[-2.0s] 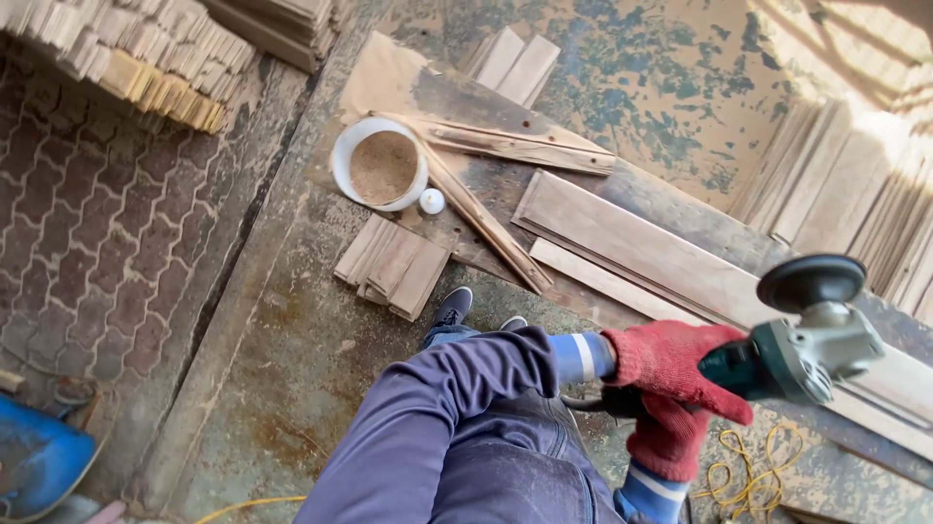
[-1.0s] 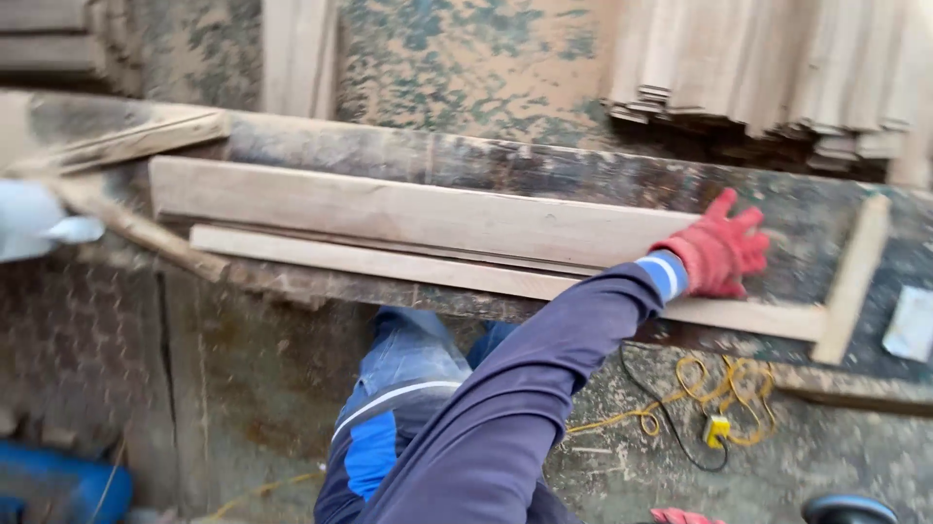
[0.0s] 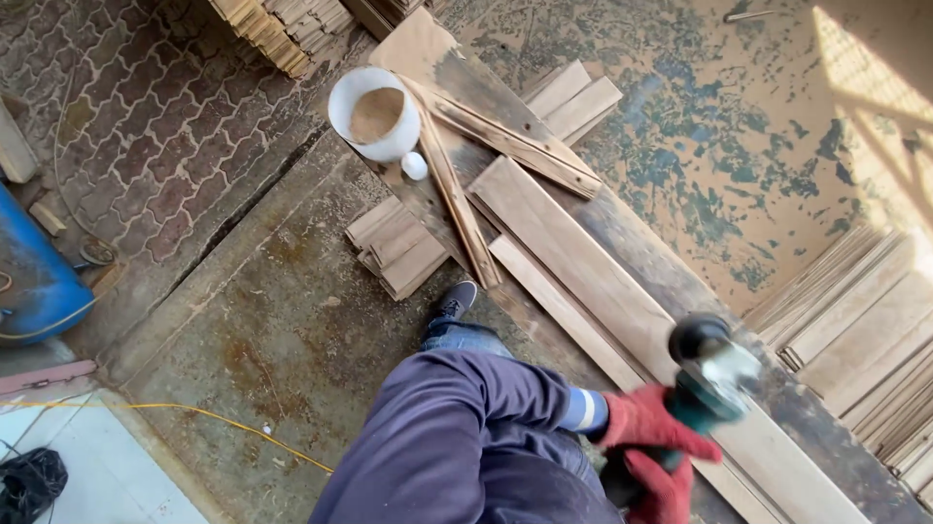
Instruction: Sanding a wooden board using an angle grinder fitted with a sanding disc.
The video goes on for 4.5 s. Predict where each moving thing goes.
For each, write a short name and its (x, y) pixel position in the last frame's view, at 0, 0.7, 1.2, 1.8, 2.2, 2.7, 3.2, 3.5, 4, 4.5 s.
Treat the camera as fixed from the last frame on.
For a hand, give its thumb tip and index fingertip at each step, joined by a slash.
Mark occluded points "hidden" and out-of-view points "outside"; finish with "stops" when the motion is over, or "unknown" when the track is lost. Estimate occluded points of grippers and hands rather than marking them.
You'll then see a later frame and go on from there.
teal angle grinder with sanding disc: (694, 405) (551, 278) (530, 239) (563, 290) (540, 277) (534, 264) (561, 282) (562, 291) (546, 249) (557, 263)
left hand: (691, 471)/(687, 458) (558, 296)/(561, 293) (554, 258)/(551, 254) (577, 309)/(575, 300) (567, 305)/(558, 293) (557, 287)/(548, 278) (584, 310)/(580, 313) (585, 323)/(578, 306) (566, 266)/(558, 261) (579, 288)/(571, 276)

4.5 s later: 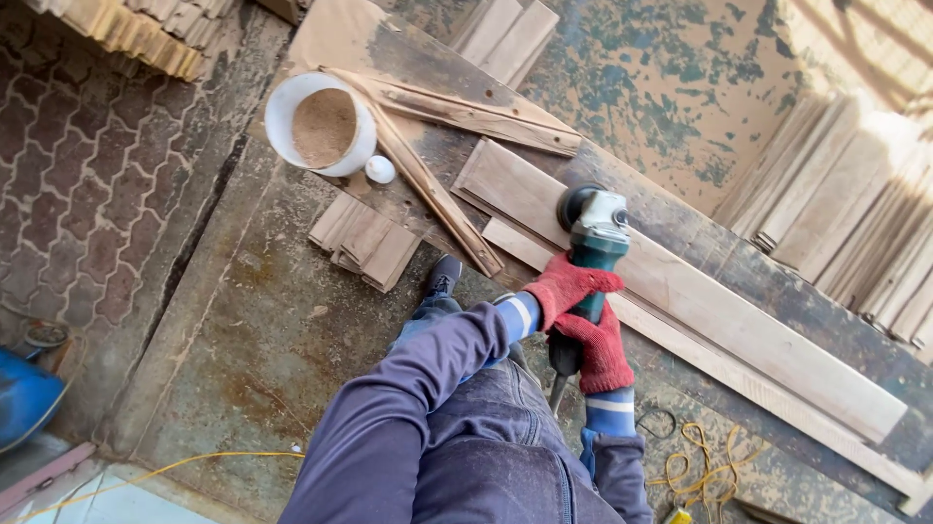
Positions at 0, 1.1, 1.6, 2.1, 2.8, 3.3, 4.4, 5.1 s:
teal angle grinder with sanding disc: (589, 262) (749, 386) (766, 478) (689, 385) (632, 324) (607, 309) (588, 275) (705, 353)
long wide wooden board: (679, 288) (727, 266) (725, 289) (703, 290) (663, 229) (654, 223) (663, 224) (678, 239)
left hand: (619, 283)/(599, 265) (667, 231)/(669, 212) (702, 273)/(694, 250) (525, 142)/(521, 100) (524, 152)/(521, 106) (525, 152)/(523, 105) (523, 150)/(525, 106) (525, 151)/(531, 108)
right hand: (550, 327)/(570, 301) (678, 430)/(686, 398) (695, 509)/(710, 471) (653, 414)/(676, 374) (609, 334)/(615, 318) (575, 328)/(586, 304) (570, 291)/(580, 272) (682, 364)/(682, 346)

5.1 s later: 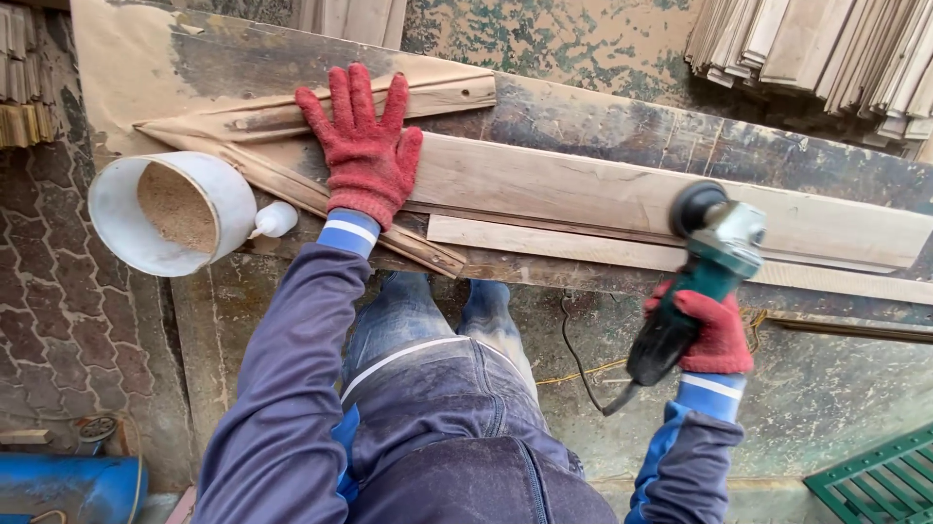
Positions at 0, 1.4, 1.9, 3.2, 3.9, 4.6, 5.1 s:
teal angle grinder with sanding disc: (703, 279) (572, 257) (578, 249) (778, 320) (723, 286) (639, 273) (645, 285)
long wide wooden board: (634, 201) (636, 198) (641, 200) (661, 208) (663, 205) (663, 197) (663, 197)
left hand: (420, 133)/(402, 74) (411, 129)/(390, 72) (407, 125)/(381, 67) (547, 155)/(562, 118) (573, 177)/(582, 149) (570, 173)/(589, 145) (568, 170)/(586, 141)
right hand: (680, 303)/(676, 274) (557, 295)/(561, 255) (547, 286)/(551, 249) (759, 333)/(754, 313) (695, 304)/(698, 286) (618, 303)/(630, 277) (619, 313)/(630, 288)

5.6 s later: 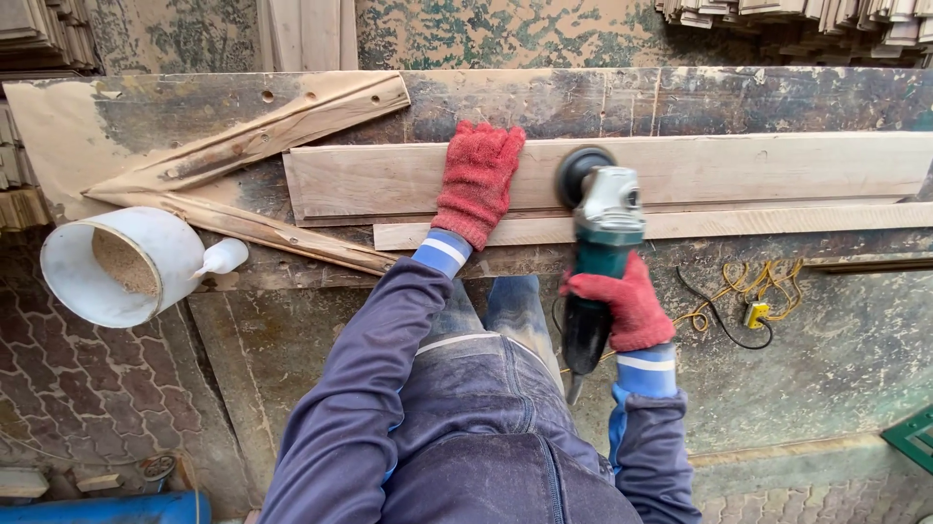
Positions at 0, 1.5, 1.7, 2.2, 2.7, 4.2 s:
teal angle grinder with sanding disc: (599, 250) (609, 260) (662, 254) (653, 251) (595, 251) (630, 249)
right hand: (572, 285)/(585, 259) (584, 289)/(598, 265) (623, 272)/(633, 256) (613, 274)/(623, 256) (571, 288)/(586, 256) (598, 271)/(610, 254)

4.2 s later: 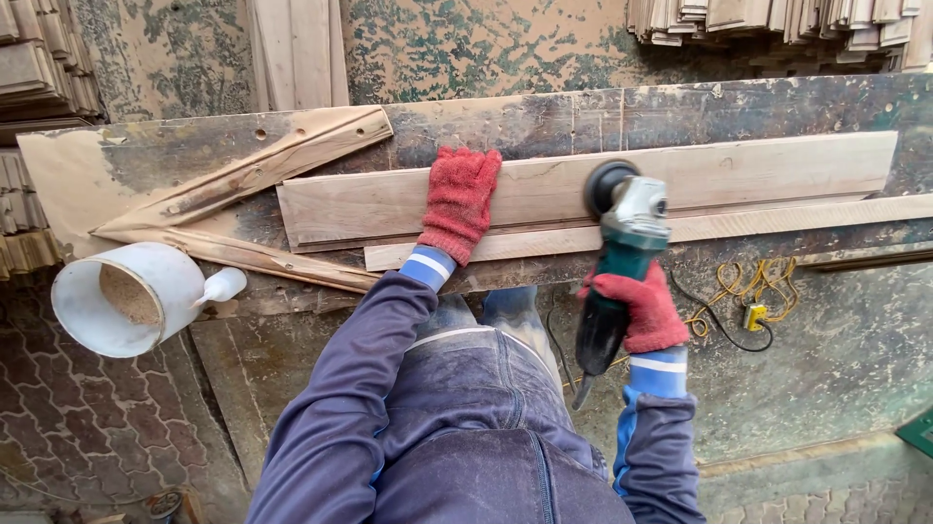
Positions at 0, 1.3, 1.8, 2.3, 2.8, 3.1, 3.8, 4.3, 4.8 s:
teal angle grinder with sanding disc: (624, 258) (671, 240) (492, 257) (594, 247) (525, 268) (648, 259) (506, 265) (506, 271) (752, 256)
left hand: (494, 182)/(499, 157) (392, 194)/(381, 187) (377, 192)/(368, 171) (377, 189)/(366, 167) (377, 189)/(367, 166) (378, 189)/(370, 166) (367, 187)/(364, 160) (387, 196)/(374, 167) (385, 200)/(375, 194)
right hand: (595, 281)/(606, 264) (644, 257)/(648, 251) (475, 295)/(493, 254) (564, 267)/(574, 253) (497, 312)/(511, 277) (618, 281)/(621, 268) (479, 317)/(494, 271) (497, 307)/(511, 268) (723, 274)/(720, 264)

